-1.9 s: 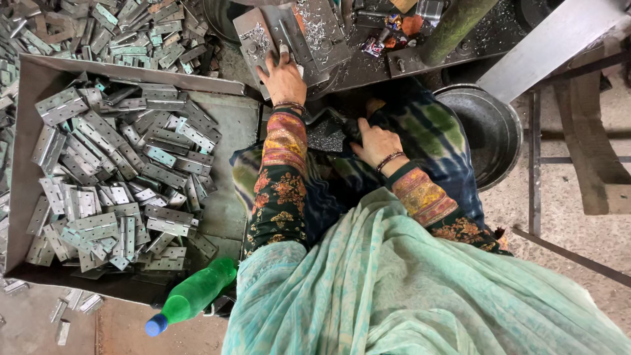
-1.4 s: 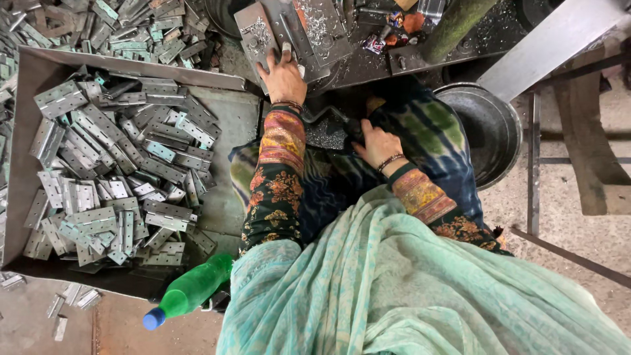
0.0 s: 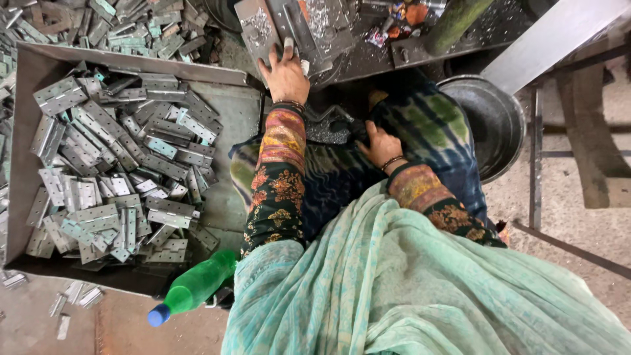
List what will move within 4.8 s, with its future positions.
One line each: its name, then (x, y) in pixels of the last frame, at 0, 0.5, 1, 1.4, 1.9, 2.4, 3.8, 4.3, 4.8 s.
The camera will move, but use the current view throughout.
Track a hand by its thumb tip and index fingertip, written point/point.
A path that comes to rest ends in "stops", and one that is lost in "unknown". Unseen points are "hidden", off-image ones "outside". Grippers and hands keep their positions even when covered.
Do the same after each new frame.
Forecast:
bent metal lever with black grip: (357, 128) (356, 132) (353, 122) (356, 125) (347, 115) (335, 114) (332, 117) (335, 114) (339, 121)
steel hinge: (287, 28) (282, 15) (281, 12) (279, 8) hidden hidden hidden hidden hidden
steel hinge: hidden hidden hidden hidden hidden hidden (267, 55) (267, 31) (268, 20)
left hand: (298, 72)/(293, 58) (293, 53)/(290, 43) (292, 53)/(288, 43) (293, 46)/(286, 32) (225, 84)/(213, 73) (203, 160)/(188, 149) (257, 70)/(242, 53) (292, 79)/(280, 68) (281, 60)/(277, 58)
right hand: (356, 143)/(368, 121) (357, 145)/(368, 122) (358, 142)/(367, 116) (360, 142)/(368, 117) (387, 130)/(369, 118) (380, 133)/(360, 123) (377, 137)/(360, 127) (371, 120)/(357, 114) (341, 141)/(347, 111)

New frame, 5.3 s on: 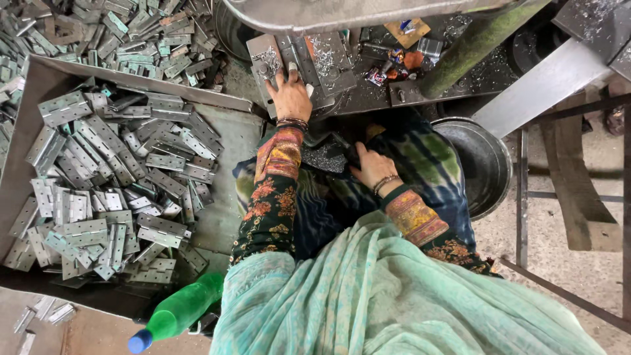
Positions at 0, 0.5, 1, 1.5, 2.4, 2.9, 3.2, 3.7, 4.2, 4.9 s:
steel hinge: (295, 59) (294, 59) (298, 55) (297, 62) (295, 53) (295, 47) (293, 53) (295, 55) (293, 46) (296, 49)
left hand: (300, 92)/(297, 85) (299, 98)/(297, 87) (302, 94)/(301, 83) (303, 97)/(301, 85) (300, 84)/(295, 74) (302, 77)/(295, 69) (299, 90)/(294, 78) (301, 90)/(295, 77) (301, 78)/(293, 73) (301, 83)/(297, 81)

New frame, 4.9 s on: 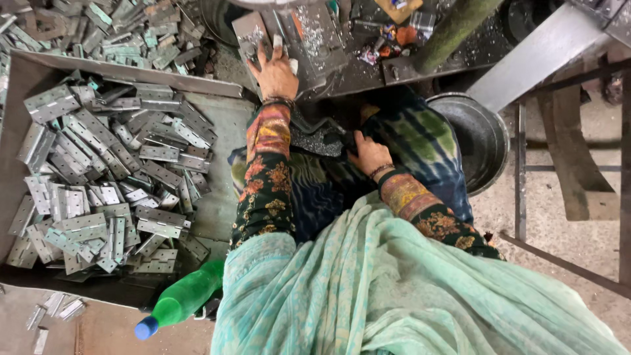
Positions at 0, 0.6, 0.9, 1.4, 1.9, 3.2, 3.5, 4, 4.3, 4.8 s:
bent metal lever with black grip: (347, 137) (346, 140) (342, 133) (345, 139) (346, 140) (344, 130) (342, 125) (346, 121) (343, 122) (337, 116)
steel hinge: (281, 32) (278, 30) (277, 31) (278, 31) (277, 33) (273, 17) (276, 21) (290, 64) (293, 69) (281, 75)
left hand: (289, 67)/(284, 65) (286, 65)/(283, 56) (284, 68)/(280, 58) (283, 68)/(282, 59) (283, 73)/(283, 65) (285, 58)/(281, 51) (287, 59)/(282, 51) (308, 101)/(302, 98) (299, 99)/(294, 89) (284, 84)/(279, 76)
right hand: (348, 157)/(357, 136) (346, 151)/(357, 132) (347, 151)/(355, 131) (347, 153)/(357, 134) (346, 151)/(356, 133) (348, 153)/(356, 133) (347, 145)/(355, 125) (349, 142)/(358, 122) (347, 143)/(355, 121) (338, 118)/(345, 100)

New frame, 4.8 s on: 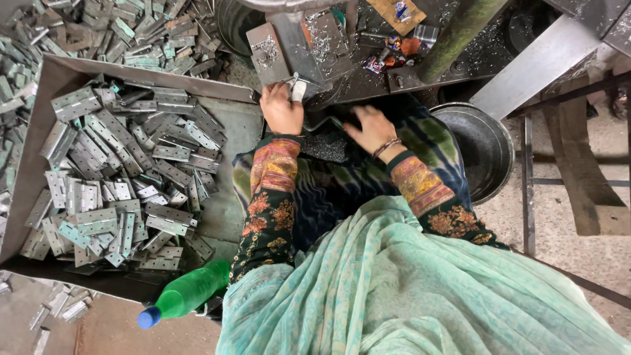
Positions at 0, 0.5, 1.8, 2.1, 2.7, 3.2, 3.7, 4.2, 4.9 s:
bent metal lever with black grip: (345, 124) (349, 138) (355, 141) (359, 147) (358, 147) (356, 144) (359, 146) (351, 137) (349, 133)
steel hinge: (294, 85) (324, 78) (300, 58) (300, 54) (296, 52) (292, 43) (293, 43) hidden hidden
left hand: (296, 93)/(292, 86) (299, 88)/(289, 75) (308, 90)/(303, 83) (307, 86)/(302, 74) (308, 80)/(300, 73) (303, 80)/(301, 73) (306, 78)/(303, 72) (255, 87)/(249, 74) (216, 182)/(209, 174)
right hand: (346, 127)/(354, 110) (344, 90)/(347, 77) (360, 163)/(367, 139) (358, 165)/(366, 140) (360, 163)/(369, 140) (358, 162)/(367, 140) (361, 161)/(370, 139) (373, 155)/(369, 140) (374, 149)/(366, 143)

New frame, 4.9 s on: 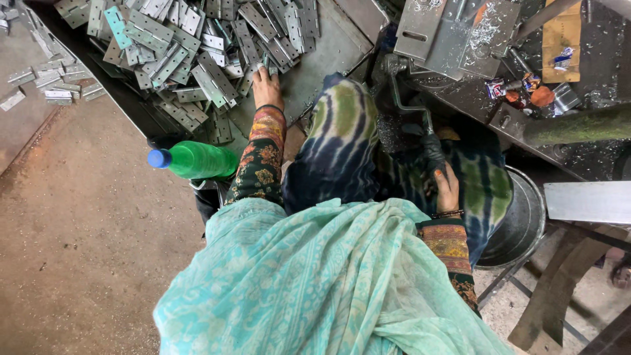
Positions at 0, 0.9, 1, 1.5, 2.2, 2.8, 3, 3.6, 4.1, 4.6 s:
steel hinge: (268, 67) (278, 81) (278, 80) (278, 81) (274, 78) (274, 114) (273, 116) (272, 111) (271, 109) (317, 67)
left hand: (274, 86)/(274, 75) (289, 89)/(261, 76) (289, 89)/(262, 78) (293, 96)/(267, 88) (290, 101)/(266, 91) (265, 122)/(251, 103) (274, 124)/(261, 105) (273, 120)/(261, 101) (265, 118)/(254, 99) (312, 65)/(321, 38)
right hand: (439, 170)/(433, 159) (435, 173)/(433, 161) (434, 174)/(433, 162) (430, 175)/(431, 164) (430, 172)/(432, 163) (428, 173)/(431, 163) (430, 172)/(431, 161) (433, 173)/(435, 162) (432, 170)/(433, 159) (424, 177)/(428, 168)

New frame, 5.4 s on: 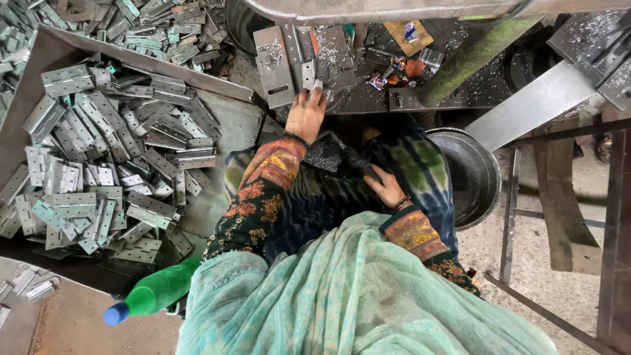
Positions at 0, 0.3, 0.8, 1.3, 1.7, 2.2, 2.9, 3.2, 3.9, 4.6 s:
steel hinge: (307, 67) (309, 80) (306, 71) (301, 63) (304, 60) (300, 50) stops
left hand: (314, 112)/(323, 93) (318, 114)/(321, 103) (310, 98)/(306, 97) (313, 101)/(306, 97) (304, 95)/(304, 86) (301, 81)/(299, 77) stops
right hand: (366, 178)/(368, 165) (364, 178)/(369, 159) (344, 162)/(360, 148) (347, 175)/(359, 155) (349, 175)/(359, 153) (350, 175)/(360, 151) (345, 172)/(356, 150) (345, 172)/(356, 150) (345, 174)/(356, 153) (349, 177)/(358, 154)

